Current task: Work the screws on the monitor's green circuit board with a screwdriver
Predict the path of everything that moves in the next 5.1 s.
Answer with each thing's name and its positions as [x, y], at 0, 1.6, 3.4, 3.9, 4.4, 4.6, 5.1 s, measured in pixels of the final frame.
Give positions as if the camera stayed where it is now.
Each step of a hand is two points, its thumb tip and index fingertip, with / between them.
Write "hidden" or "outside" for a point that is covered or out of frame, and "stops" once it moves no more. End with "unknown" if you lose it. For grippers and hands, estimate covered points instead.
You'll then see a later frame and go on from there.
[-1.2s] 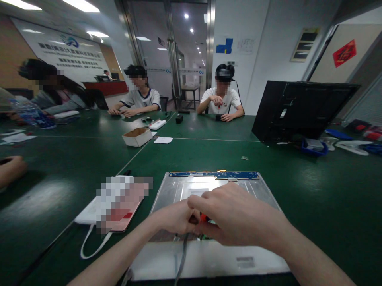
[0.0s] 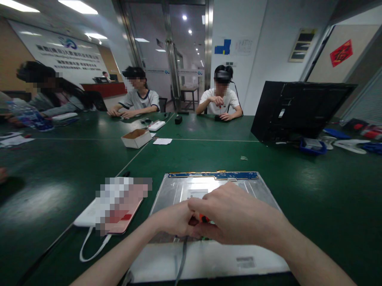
right hand: [197, 230]/[198, 219] [197, 227]/[202, 222] [197, 224]/[200, 211] stops

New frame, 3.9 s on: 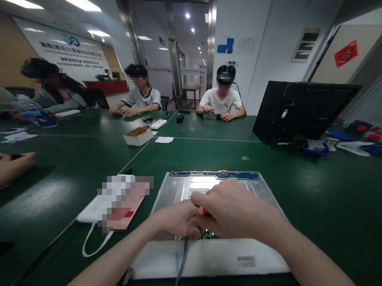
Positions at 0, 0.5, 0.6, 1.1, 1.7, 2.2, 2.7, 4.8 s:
right hand: [197, 221]/[202, 213] [197, 222]/[201, 214] [200, 222]/[201, 215] [199, 221]/[202, 213] [203, 229]/[200, 216] [205, 223]/[201, 215] [204, 223]/[202, 215] [204, 219]/[202, 213]

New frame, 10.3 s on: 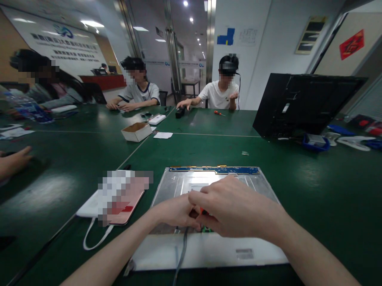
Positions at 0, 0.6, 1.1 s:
red and black screwdriver: [203, 212] [206, 208] [227, 168]
left hand: [201, 229]/[202, 227] [199, 228]/[201, 228] [200, 198]/[198, 202]
right hand: [201, 216]/[201, 212] [202, 214]/[204, 211] [227, 174]/[225, 165]

